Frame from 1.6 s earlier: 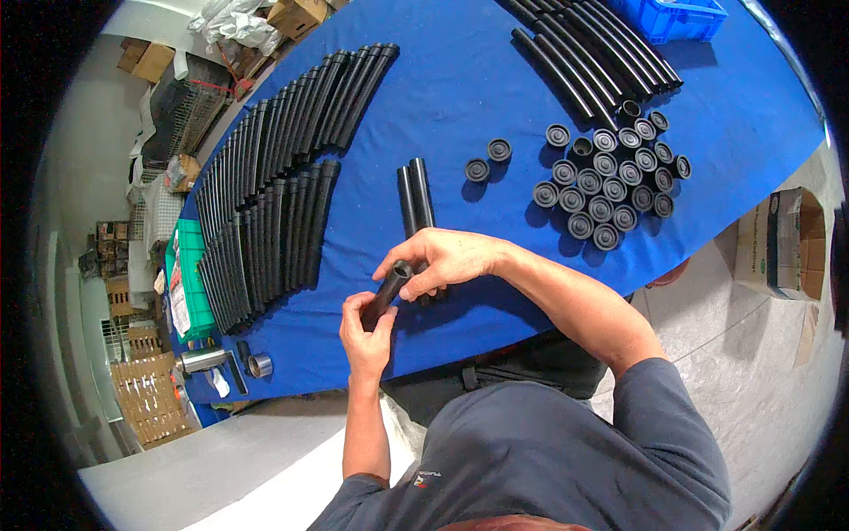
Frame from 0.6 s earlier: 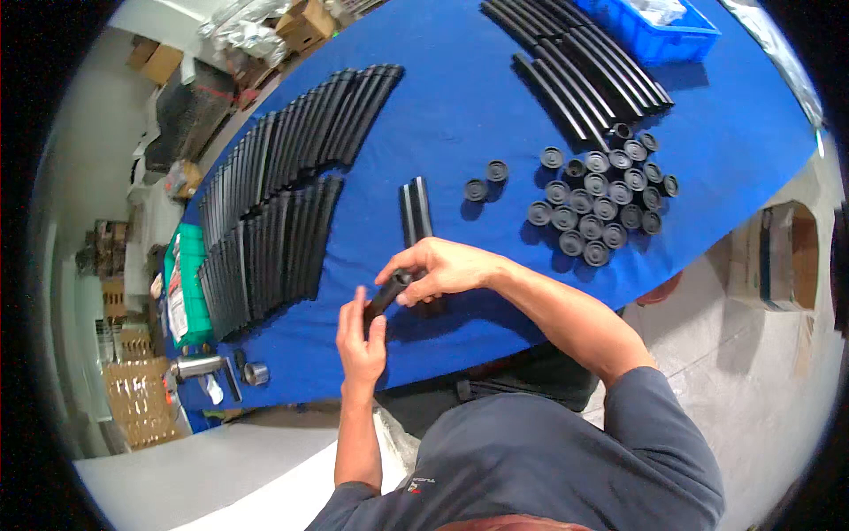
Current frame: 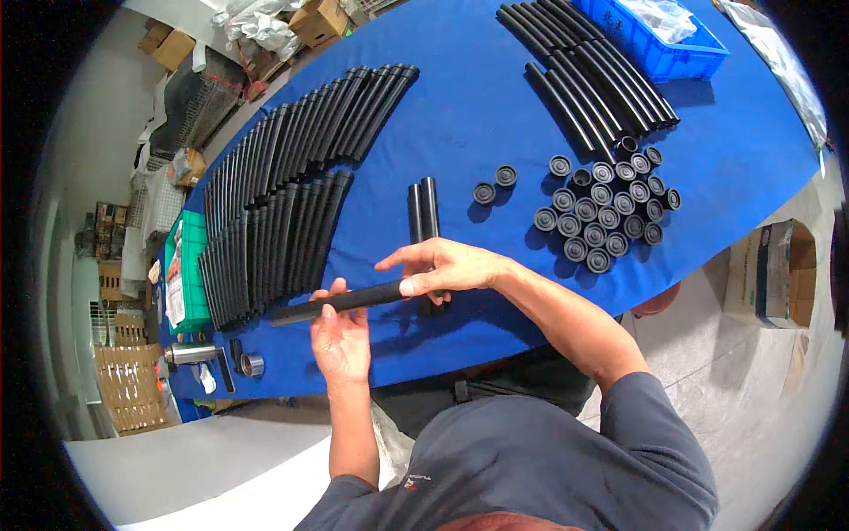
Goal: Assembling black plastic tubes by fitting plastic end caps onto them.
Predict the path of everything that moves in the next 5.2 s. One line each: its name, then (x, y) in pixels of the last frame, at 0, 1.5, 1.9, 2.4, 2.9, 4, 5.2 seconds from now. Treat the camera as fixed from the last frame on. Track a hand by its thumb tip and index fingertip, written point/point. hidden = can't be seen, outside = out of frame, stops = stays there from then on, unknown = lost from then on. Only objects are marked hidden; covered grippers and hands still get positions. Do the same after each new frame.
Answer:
black plastic tube with end cap: (350, 301) (389, 291) (386, 292) (389, 291) (382, 292) (385, 293) (371, 245)
left hand: (325, 308)/(321, 291) (512, 465)/(511, 465) (519, 460)/(519, 453) (501, 441)/(501, 439) (436, 441)/(433, 443) (380, 324)/(368, 305) (384, 249)/(372, 222)
right hand: (404, 299)/(382, 271) (421, 282)/(406, 267) (422, 279)/(406, 265) (426, 277)/(409, 263) (410, 279)/(398, 265) (405, 297)/(390, 278) (424, 239)/(419, 214)

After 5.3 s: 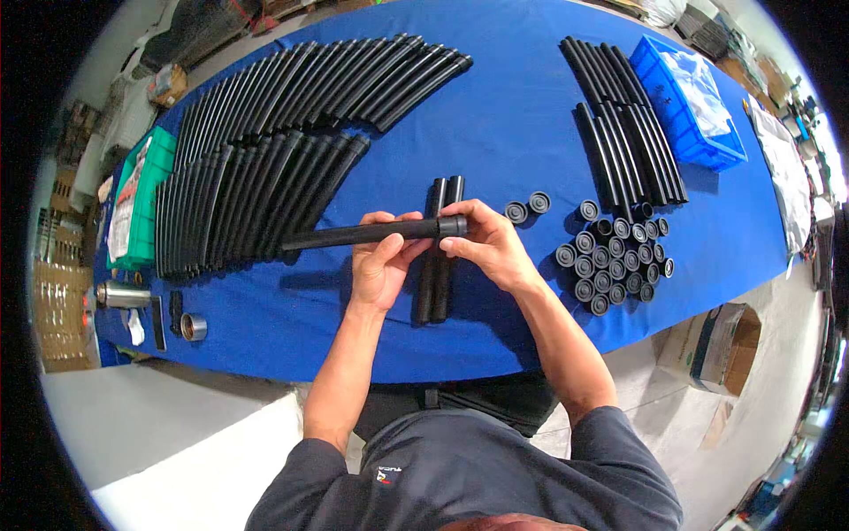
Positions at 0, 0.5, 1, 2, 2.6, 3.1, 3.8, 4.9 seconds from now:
black plastic tube with end cap: (379, 232) (377, 236) (375, 235) (384, 247) (379, 249) stops
left hand: (397, 238)/(389, 211) (407, 238)/(398, 218) (409, 236)/(401, 220) (366, 249)/(366, 235) (351, 252)/(357, 235) (350, 251)/(352, 233) (353, 254)/(353, 234) (363, 250)/(362, 233)
right hand: (443, 243)/(442, 214) (446, 250)/(448, 221) (442, 247)/(444, 221) (431, 258)/(433, 230) (423, 263)/(425, 236) (415, 272)/(420, 248) (420, 267)/(424, 241) (427, 264)/(431, 241)

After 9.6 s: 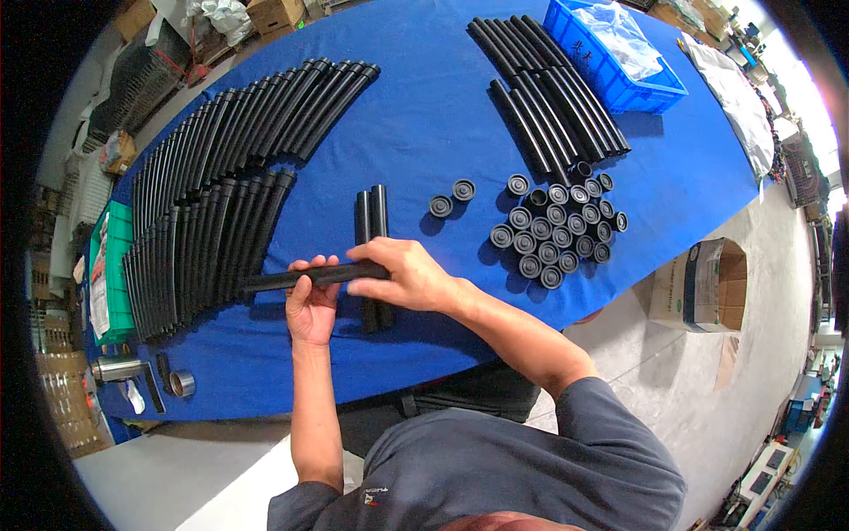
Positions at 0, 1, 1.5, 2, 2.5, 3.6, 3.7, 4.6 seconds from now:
left hand: (302, 280)/(301, 262) (314, 274)/(314, 262) stops
right hand: (361, 286)/(354, 258) (372, 277)/(365, 253) (368, 276)/(371, 254) (372, 273)/(368, 251) stops

